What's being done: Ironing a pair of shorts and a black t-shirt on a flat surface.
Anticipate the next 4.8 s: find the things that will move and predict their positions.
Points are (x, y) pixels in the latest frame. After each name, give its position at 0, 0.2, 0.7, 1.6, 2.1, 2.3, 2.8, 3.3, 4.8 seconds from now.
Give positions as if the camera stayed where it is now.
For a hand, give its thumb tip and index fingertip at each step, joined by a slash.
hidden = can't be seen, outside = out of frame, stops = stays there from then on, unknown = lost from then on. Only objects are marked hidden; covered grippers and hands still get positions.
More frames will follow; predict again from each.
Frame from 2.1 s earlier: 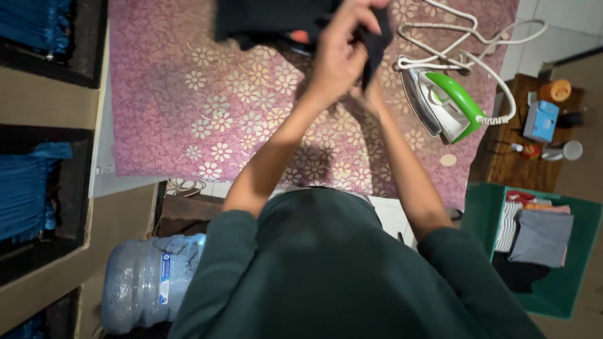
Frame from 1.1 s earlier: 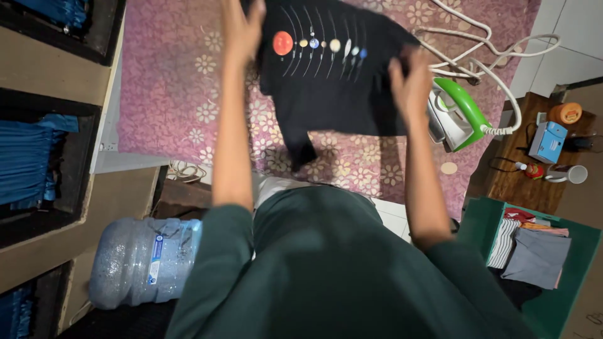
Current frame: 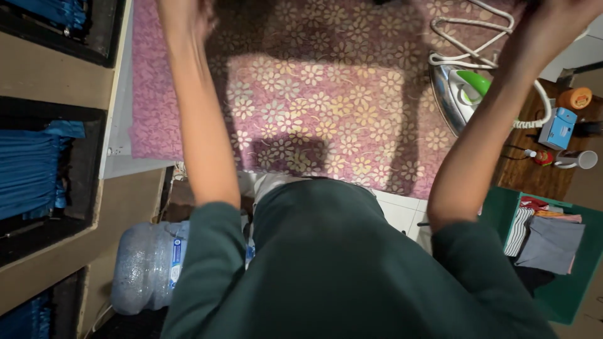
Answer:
black t-shirt with planet print: (325, 55) (318, 51) (310, 74) (327, 71) (336, 68) (332, 68) (331, 61) (329, 70) (325, 72)
green and white corded iron: (466, 96) (466, 96) (466, 96) (466, 96) (478, 95) (457, 107) (330, 119) (217, 88) (276, 109)
left hand: (247, 19)/outside (240, 79)/(216, 51) (366, 134)/(382, 112) (407, 146)/(430, 129) (307, 92)/(293, 79) (240, 102)/(217, 102) (239, 102)/(229, 96) (238, 113)/(235, 122) (228, 100)/(223, 103)
right hand: (532, 5)/outside (428, 97)/(424, 90) (418, 8)/(417, 25) (422, 3)/outside (472, 87)/(489, 77) (457, 111)/(468, 99) (351, 118)/(362, 102) (258, 91)/(261, 78) (308, 129)/(311, 117)

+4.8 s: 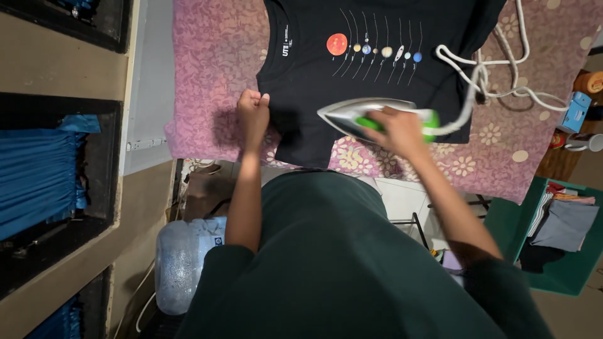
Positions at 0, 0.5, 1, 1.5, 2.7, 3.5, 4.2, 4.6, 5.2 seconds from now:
black t-shirt with planet print: (377, 64) (372, 65) (381, 54) (367, 55) (362, 48) (373, 48) (350, 46) (342, 36) (340, 56)
green and white corded iron: (377, 121) (413, 105) (378, 91) (436, 61) (473, 23) (489, 31) (462, 107) (460, 95) (472, 45)
left hand: (267, 94)/(261, 98) (262, 96)/(255, 100) (280, 60)/(263, 47) outside outside outside (249, 71)/(233, 52) (407, 18)/outside outside
right hand: (363, 128)/(366, 115) (408, 95)/(422, 87) (366, 89)/(372, 72) (440, 44)/(458, 39) outside (503, 3)/outside (459, 94)/(470, 93) (458, 86)/(471, 83) (465, 42)/(480, 33)

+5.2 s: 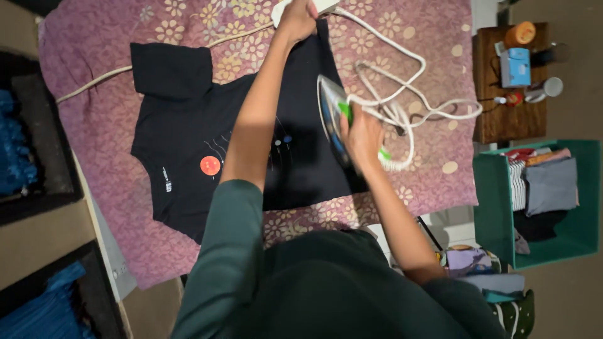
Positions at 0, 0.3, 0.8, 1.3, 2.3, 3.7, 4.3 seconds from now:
black t-shirt with planet print: (259, 141) (259, 140) (250, 134) (242, 143) hidden (273, 129) (266, 128)
green and white corded iron: (343, 122) (327, 62) (323, 127) (294, 114) (395, 103) (377, 170) (291, 179)
left hand: (315, 28)/(313, 19) (271, 48)/(271, 40) (236, 69)/(223, 61) (171, 94)/(140, 83) (37, 94)/(7, 78) (188, 206)/(182, 204) (178, 177)/(162, 180)
right hand: (342, 114)/(352, 101) (322, 41)/(334, 25) (324, 114)/(333, 101) (299, 93)/(309, 76) (456, 10)/outside (378, 182)/(383, 161) (280, 192)/(290, 178)

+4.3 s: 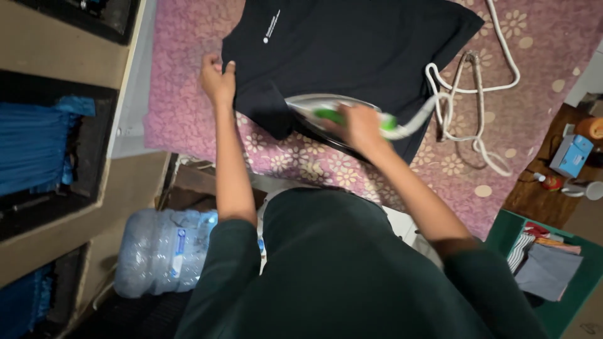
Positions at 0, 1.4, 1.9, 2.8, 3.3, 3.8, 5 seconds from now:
green and white corded iron: (337, 119) (384, 119) (323, 66) (411, 41) outside (408, 37) (295, 31)
left hand: (232, 62)/(217, 56) outside outside outside (292, 66)/(278, 34) (287, 68)/(269, 35) (273, 76)/(245, 43)
right hand: (323, 122)/(338, 116) (389, 111)/(401, 113) (318, 59)/(340, 67) (408, 36)/(432, 36) outside (418, 16)/(441, 19) (282, 14)/(310, 22)

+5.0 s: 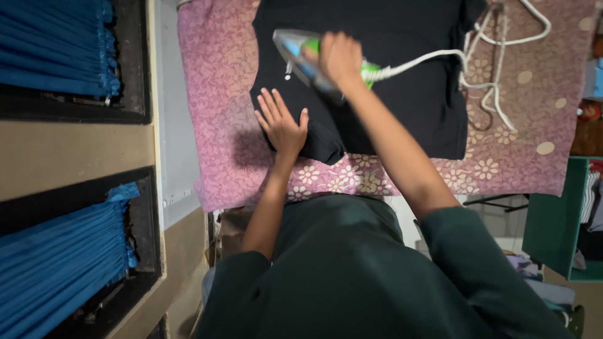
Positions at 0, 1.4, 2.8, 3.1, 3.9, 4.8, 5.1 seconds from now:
black t-shirt with planet print: (367, 75) (367, 75) (368, 54) (366, 68) stops
green and white corded iron: (318, 62) (484, 35) (532, 102) (532, 102) (409, 109) (312, 111) (407, 109)
left hand: (306, 109)/(274, 89) outside (264, 94)/(251, 90) (252, 120)/(243, 127) (306, 64)/(297, 72) (295, 57)/(296, 49) (275, 105)/(285, 107)
right hand: (302, 52)/(328, 49) (492, 18)/(505, 4) (463, 90)/(466, 80) (469, 111)/(463, 101) (394, 101)/(411, 101) (289, 114)/(304, 102) (391, 104)/(406, 97)

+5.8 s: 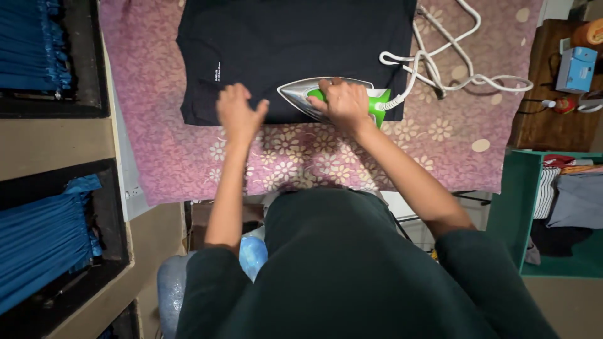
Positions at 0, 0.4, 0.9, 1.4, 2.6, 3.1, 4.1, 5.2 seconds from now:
black t-shirt with planet print: (297, 57) (297, 57) (299, 63) (300, 91) (308, 119) (303, 115) (301, 121) (301, 121)
green and white corded iron: (332, 101) (429, 99) (472, 93) (472, 93) (461, 97) (372, 116) (313, 103) (312, 98)
left hand: (259, 99)/(247, 97) (260, 72)/(250, 66) (207, 81)/(189, 70) (198, 141)/(190, 132) (220, 131)/(213, 127) (198, 72)/(198, 66) (201, 78)/(186, 60) (255, 105)/(242, 85)
right hand: (312, 98)/(327, 88) (420, 84)/(437, 82) (382, 100)/(371, 83) (403, 127)/(399, 118) (472, 87)/(485, 74) (369, 116)/(375, 98) (308, 99)/(319, 86) (308, 95)/(313, 77)

